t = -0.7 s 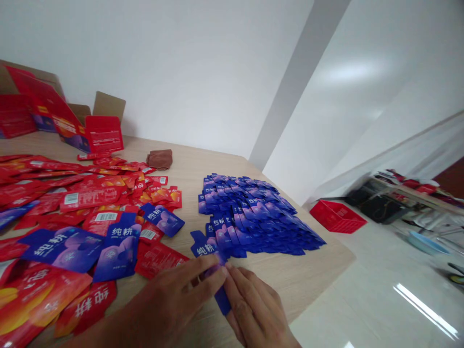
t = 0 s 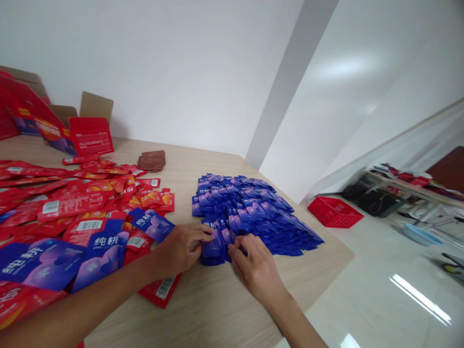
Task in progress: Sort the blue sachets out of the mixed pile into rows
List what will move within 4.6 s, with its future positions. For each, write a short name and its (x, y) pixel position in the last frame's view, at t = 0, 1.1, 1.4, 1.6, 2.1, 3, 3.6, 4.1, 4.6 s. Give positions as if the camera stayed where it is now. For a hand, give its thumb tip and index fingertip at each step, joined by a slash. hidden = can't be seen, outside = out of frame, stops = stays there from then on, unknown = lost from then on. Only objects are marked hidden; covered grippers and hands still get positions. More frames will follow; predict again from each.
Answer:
blue sachet: (152, 225) (152, 225) (152, 225) (161, 228) (175, 232) (220, 235) (218, 227) (218, 227) hidden
blue sachet: (102, 256) (102, 256) (102, 256) (102, 256) (102, 256) (102, 256) (102, 256) (102, 268) (206, 225)
left hand: (199, 243)/(215, 241) (216, 255)/(222, 234) (192, 244)/(206, 223) unknown

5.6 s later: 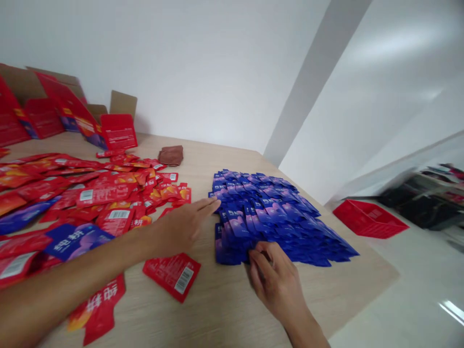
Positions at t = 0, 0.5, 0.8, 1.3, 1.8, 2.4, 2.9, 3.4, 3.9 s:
blue sachet: (78, 241) (90, 257) (146, 245) (238, 225) (237, 225) (233, 228) stops
blue sachet: (25, 216) (25, 216) (25, 216) (25, 216) (25, 216) (25, 216) (8, 215) (1, 210) hidden
left hand: (193, 225)/(217, 206) (62, 259)/(104, 237) unknown

